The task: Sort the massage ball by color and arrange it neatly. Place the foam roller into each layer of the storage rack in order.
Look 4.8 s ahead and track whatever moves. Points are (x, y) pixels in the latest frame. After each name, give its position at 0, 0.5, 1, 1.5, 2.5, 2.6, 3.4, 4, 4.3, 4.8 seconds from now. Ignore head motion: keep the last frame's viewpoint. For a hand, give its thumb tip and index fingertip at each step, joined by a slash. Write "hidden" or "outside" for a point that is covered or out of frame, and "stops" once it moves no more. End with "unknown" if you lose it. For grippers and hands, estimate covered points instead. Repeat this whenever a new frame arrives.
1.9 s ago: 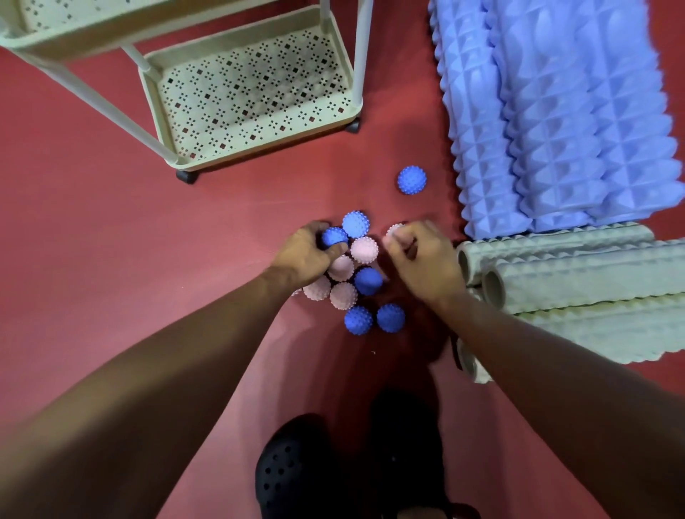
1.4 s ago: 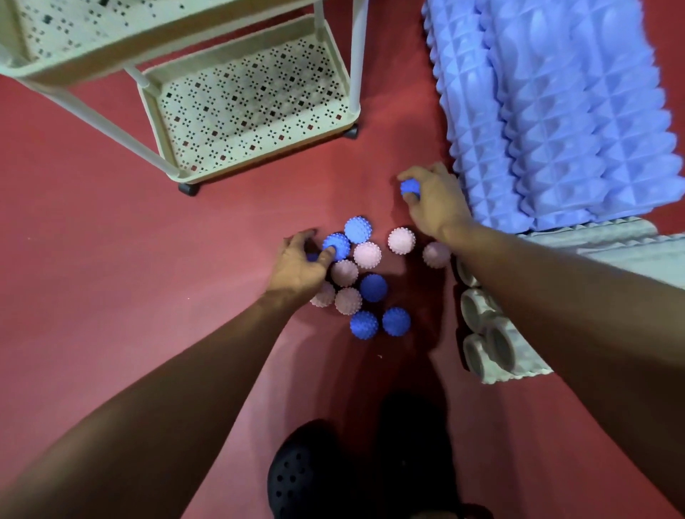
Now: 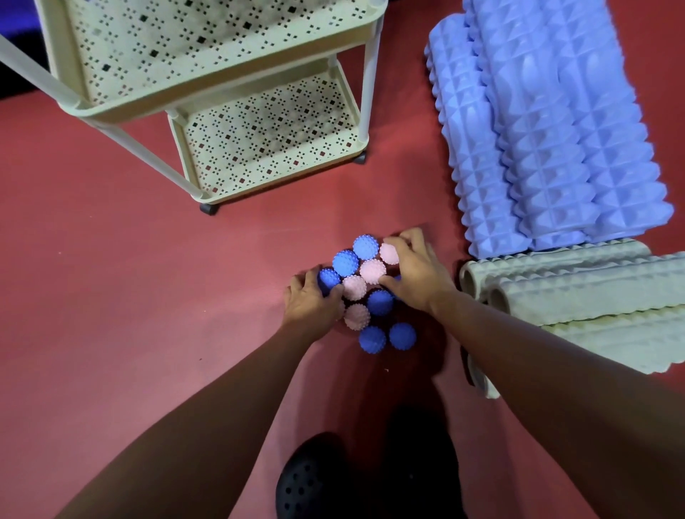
blue textured foam roller: (530, 102) (530, 102) (530, 102) (530, 102) (530, 102) (530, 102) (519, 89) outside hidden hidden
left hand: (339, 287)/(320, 266) (337, 270)/(317, 261) unknown
right hand: (382, 281)/(385, 241) (392, 271)/(394, 243) (608, 112)/outside unknown

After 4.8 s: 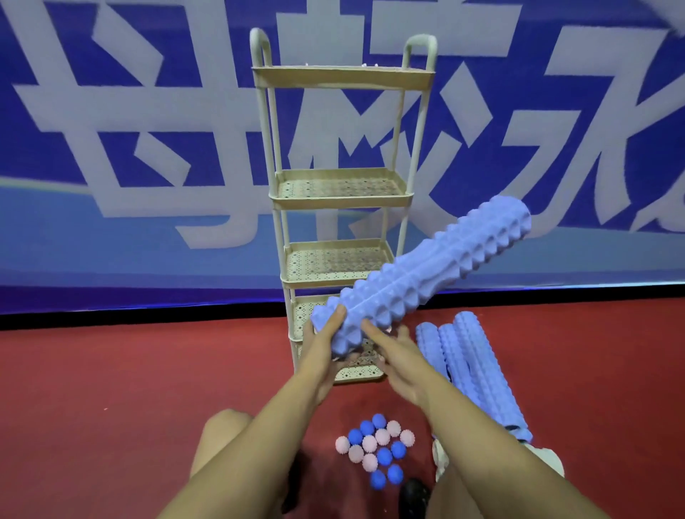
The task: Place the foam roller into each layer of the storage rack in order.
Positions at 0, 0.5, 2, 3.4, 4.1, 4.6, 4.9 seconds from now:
blue textured foam roller: (425, 273) (369, 289) (369, 365) (339, 361) (324, 349) stops
left hand: (350, 312)/(343, 313) (281, 301)/(284, 298) (300, 310)/(289, 305) (301, 311)/(289, 305) (302, 315)/(286, 302) (292, 368)/(264, 343) (285, 362)/(271, 330)
right hand: (360, 323)/(374, 314) (404, 320)/(463, 294) (365, 350)/(362, 360) (374, 372)/(383, 378) (365, 368)/(370, 373) (366, 380)/(382, 366) (369, 375)/(376, 361)

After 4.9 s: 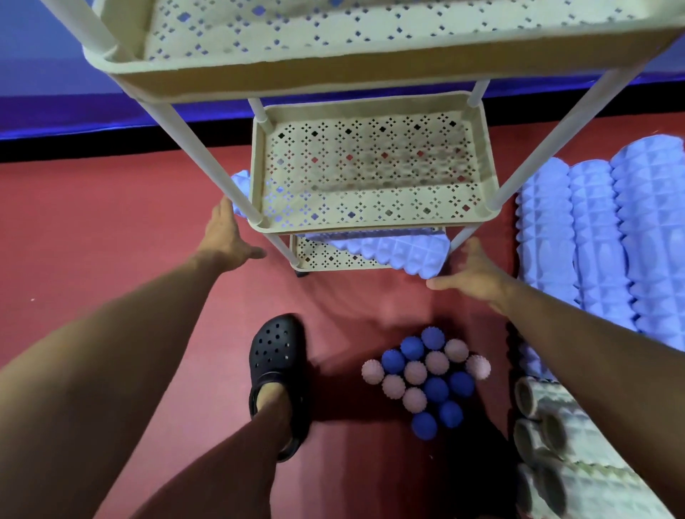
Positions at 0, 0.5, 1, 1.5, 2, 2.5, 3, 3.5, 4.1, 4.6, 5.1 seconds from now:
blue textured foam roller: (340, 232) (339, 229) (336, 219) (371, 218) (373, 209) (352, 211) stops
blue textured foam roller: (548, 257) (548, 257) (548, 257) (548, 257) (548, 257) (548, 257) (548, 257) (551, 254) (576, 258) outside (663, 236)
left hand: (267, 255)/(231, 191) (254, 244)/(238, 166) (271, 271)/(245, 186) (302, 279)/(265, 215) (306, 271)/(274, 217) (300, 286)/(267, 259) (452, 294)/(425, 272) (472, 316)/(439, 288) (510, 299)/(469, 269) unknown
right hand: (428, 287)/(444, 256) (422, 273)/(436, 253) (423, 256)/(427, 238) (436, 271)/(473, 215) (428, 267)/(450, 222) (468, 289)/(488, 238) (527, 337)/(569, 323) (520, 333)/(585, 334) (549, 306)/(541, 325) outside/(583, 375) (462, 439)/(433, 344)

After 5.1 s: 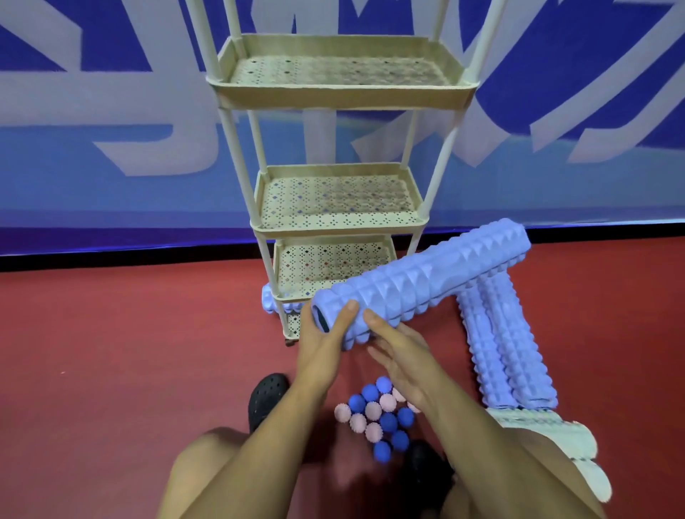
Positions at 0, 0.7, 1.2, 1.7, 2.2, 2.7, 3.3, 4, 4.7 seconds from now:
blue textured foam roller: (424, 278) (406, 324) (412, 344) (376, 324) (362, 324) (339, 315) (335, 316) (330, 314) (321, 310)
left hand: (356, 303)/(340, 296) (307, 315)/(300, 291) (272, 313)/(249, 298) (283, 285)/(271, 266) (283, 288)/(270, 265) (273, 302)/(270, 268) (270, 312)/(280, 278) (272, 303)/(258, 289) (285, 311)/(259, 283)
right hand: (363, 317)/(359, 308) (435, 298)/(407, 319) (412, 316)/(400, 334) (381, 310)/(375, 319) (368, 316)/(365, 324) (336, 306)/(336, 312) (343, 316)/(339, 325) (376, 331)/(386, 326) (373, 337)/(385, 329)

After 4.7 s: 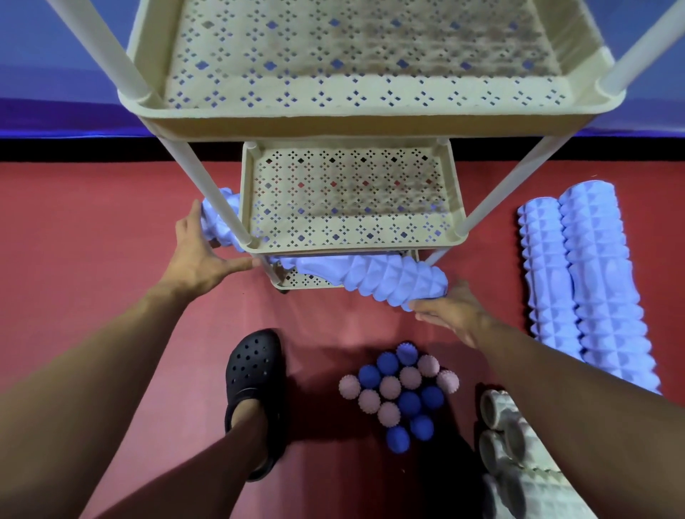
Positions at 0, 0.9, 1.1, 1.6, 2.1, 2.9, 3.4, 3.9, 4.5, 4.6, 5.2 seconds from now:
blue textured foam roller: (326, 257) (307, 246) (296, 236) (314, 230) (357, 242) (341, 250) stops
blue textured foam roller: (607, 284) (607, 284) (607, 284) (607, 284) (607, 284) (607, 284) (607, 284) (593, 288) (670, 281) outside outside
left hand: (265, 265)/(224, 212) (176, 196)/(202, 200) (158, 198)/(191, 201) (178, 211)/(203, 216) (225, 224)/(245, 240) (383, 316)/(359, 300) (551, 326)/(523, 304) (555, 322)/(530, 304) (635, 319)/(572, 291) (673, 316)/(595, 289) (580, 301)/(477, 251)
right hand: (405, 307)/(419, 289) (410, 283)/(409, 281) (399, 273)/(413, 260) (411, 260)/(419, 234) (438, 283)/(477, 238) (565, 338)/(585, 307) (605, 346)/(630, 331) (584, 366)/(642, 368) outside/(652, 342) outside (566, 377)/(517, 298)

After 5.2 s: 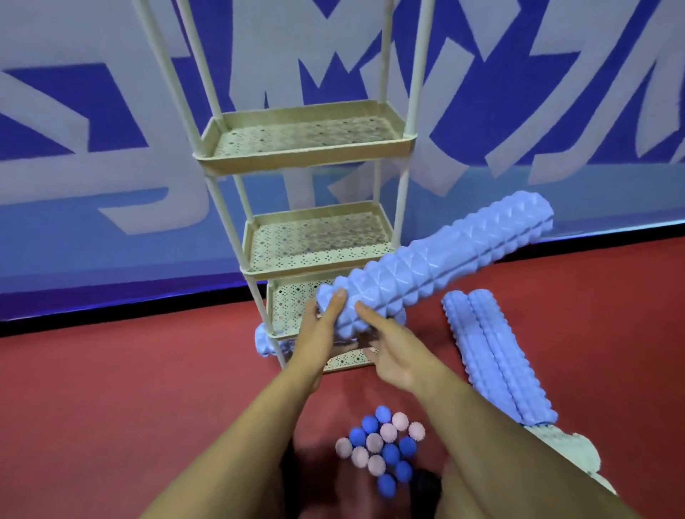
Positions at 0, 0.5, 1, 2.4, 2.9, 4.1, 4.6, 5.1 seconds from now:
blue textured foam roller: (439, 260) (386, 312) (365, 332) (333, 317) (331, 318) (305, 310) (296, 307) (289, 302)
left hand: (345, 293)/(342, 295) (274, 311)/(285, 315) (259, 314)/(264, 311) (233, 298)/(224, 304) (258, 293)/(240, 306) (229, 279)/(217, 282) (219, 282)/(206, 284) (212, 284)/(200, 285)
right hand: (353, 312)/(349, 303) (419, 285)/(400, 296) (435, 307)/(415, 322) (376, 299)/(371, 309) (373, 296)/(370, 310) (367, 297)/(395, 299) (359, 295)/(379, 294) (357, 287)/(375, 292)

